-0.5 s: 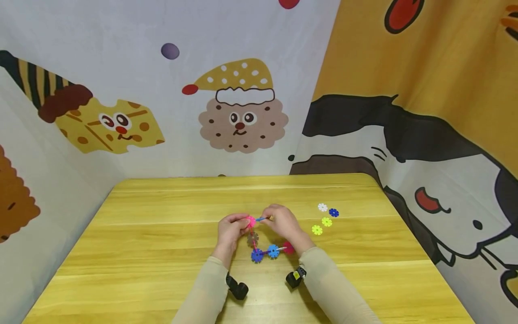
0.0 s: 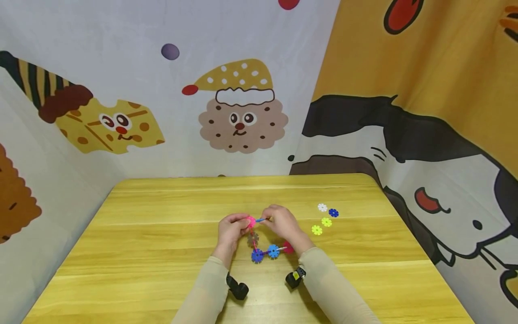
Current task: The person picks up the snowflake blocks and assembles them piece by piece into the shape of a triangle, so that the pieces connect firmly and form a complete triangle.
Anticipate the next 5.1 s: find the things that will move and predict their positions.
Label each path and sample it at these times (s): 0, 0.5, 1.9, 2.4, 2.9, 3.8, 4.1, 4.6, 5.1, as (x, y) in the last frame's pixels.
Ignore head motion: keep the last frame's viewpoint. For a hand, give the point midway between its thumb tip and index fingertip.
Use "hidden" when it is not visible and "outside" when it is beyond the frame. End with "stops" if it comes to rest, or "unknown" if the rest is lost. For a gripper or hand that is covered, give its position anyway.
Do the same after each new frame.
red snowflake block: hidden hidden hidden (278, 220) (271, 218) (265, 220) stops
left hand: (250, 218) (251, 220) (253, 218) (249, 216) (248, 218) (249, 219) (249, 219) (255, 215) (262, 220)
right hand: (262, 223) (261, 223) (260, 221) (272, 214) (270, 217) (264, 217) (264, 218) (264, 215) (266, 213)

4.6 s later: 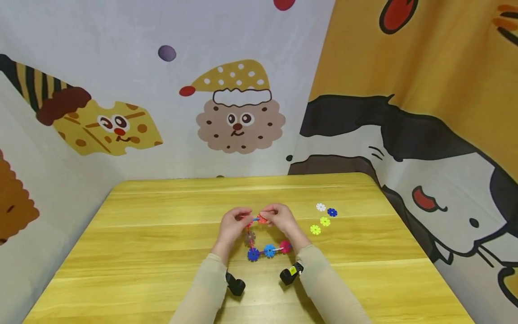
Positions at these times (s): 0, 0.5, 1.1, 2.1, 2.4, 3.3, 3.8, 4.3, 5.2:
yellow snowflake block: (315, 229) (315, 229) (314, 230) (311, 227) (284, 221) (266, 218) stops
left hand: (253, 215) (260, 220) (256, 220) (256, 221) (256, 221) (256, 222) (258, 223) (262, 220) (263, 222)
right hand: (262, 215) (264, 213) (314, 226) (315, 227) (289, 220) (271, 217) (268, 218) (270, 217) (306, 214)

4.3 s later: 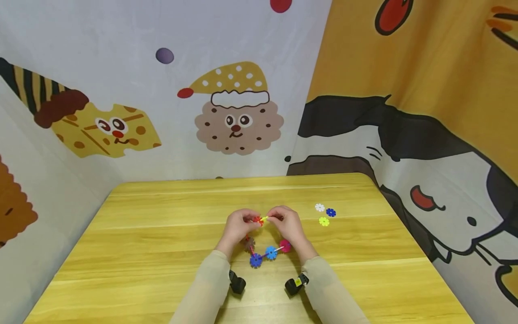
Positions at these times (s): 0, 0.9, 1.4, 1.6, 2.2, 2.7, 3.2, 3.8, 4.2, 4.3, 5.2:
multicolored snowflake block assembly: (256, 259) (257, 262) (257, 262) (258, 262) (261, 265) (261, 265) (261, 264) (262, 266) stops
red snowflake block: (258, 221) hidden hidden hidden (253, 233) (252, 233) (253, 233) (254, 233) (254, 235) stops
yellow snowflake block: (324, 221) (323, 220) (323, 220) (322, 220) (279, 219) (265, 220) (266, 220) (266, 222) (266, 222) stops
right hand: (269, 218) (305, 214) (326, 221) (325, 222) (283, 217) (267, 217) (267, 218) (268, 219) (267, 219) (267, 219) (330, 210)

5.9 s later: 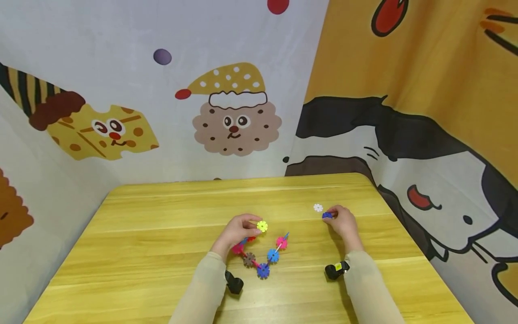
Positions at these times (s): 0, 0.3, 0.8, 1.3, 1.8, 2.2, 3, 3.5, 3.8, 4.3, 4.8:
dark blue snowflake block: (328, 215) (314, 218) (274, 220) (271, 221) (271, 220) (271, 219) (266, 220) stops
white snowflake block: (318, 208) (318, 208) (318, 208) (318, 208) (318, 208) (318, 208) (318, 207) (318, 208) (318, 210) (312, 213) (285, 216)
right hand: (329, 217) (316, 216) (277, 219) (273, 220) (272, 221) (272, 219) (315, 206) (321, 207) (319, 210) (314, 213) (288, 214)

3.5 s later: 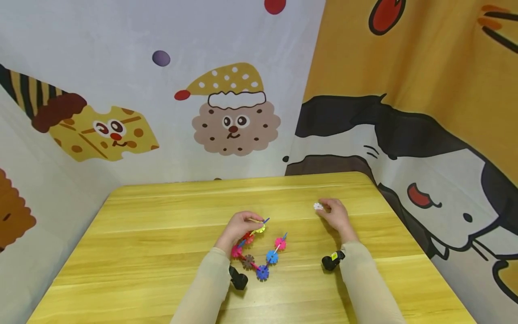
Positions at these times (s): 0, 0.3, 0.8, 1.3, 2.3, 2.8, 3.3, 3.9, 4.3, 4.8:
light blue snowflake block: (242, 244) (242, 244) (242, 244) (242, 245) (243, 244) (242, 245) (242, 246) (240, 252) stops
red snowflake block: (248, 238) (247, 238) (247, 239) (248, 239) (248, 238) (249, 240) (248, 239) (245, 246) stops
white snowflake block: (318, 207) (317, 210) (312, 212) (284, 215) (271, 215) (269, 216) (269, 215) (259, 216) (260, 217) (262, 219)
right hand: (320, 206) (319, 209) (314, 212) (288, 214) (274, 214) (272, 214) (274, 214) (290, 224) (286, 238) (269, 236)

